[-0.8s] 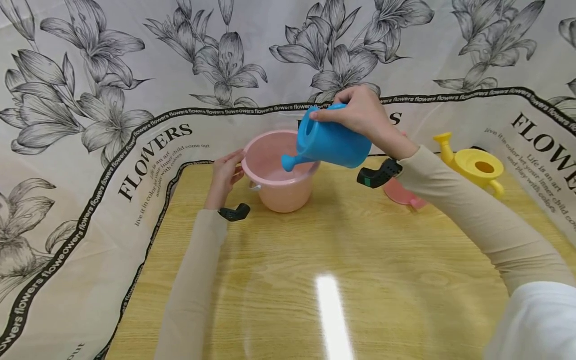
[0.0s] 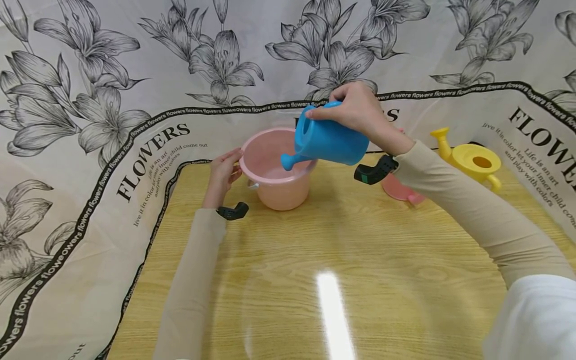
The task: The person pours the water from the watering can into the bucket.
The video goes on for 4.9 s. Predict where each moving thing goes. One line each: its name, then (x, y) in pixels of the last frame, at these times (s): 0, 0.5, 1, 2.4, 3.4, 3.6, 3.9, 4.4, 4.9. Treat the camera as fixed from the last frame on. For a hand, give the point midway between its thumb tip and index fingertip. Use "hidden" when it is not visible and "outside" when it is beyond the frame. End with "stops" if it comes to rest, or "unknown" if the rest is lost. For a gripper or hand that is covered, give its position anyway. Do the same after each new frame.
blue watering can: (332, 138) (331, 138) (330, 135) (334, 133) (344, 143) (346, 145) (348, 152) (362, 167) (362, 179)
right hand: (335, 113) (332, 114) (330, 114) (337, 110) (365, 119) (373, 125) (382, 139) (391, 164) (389, 181)

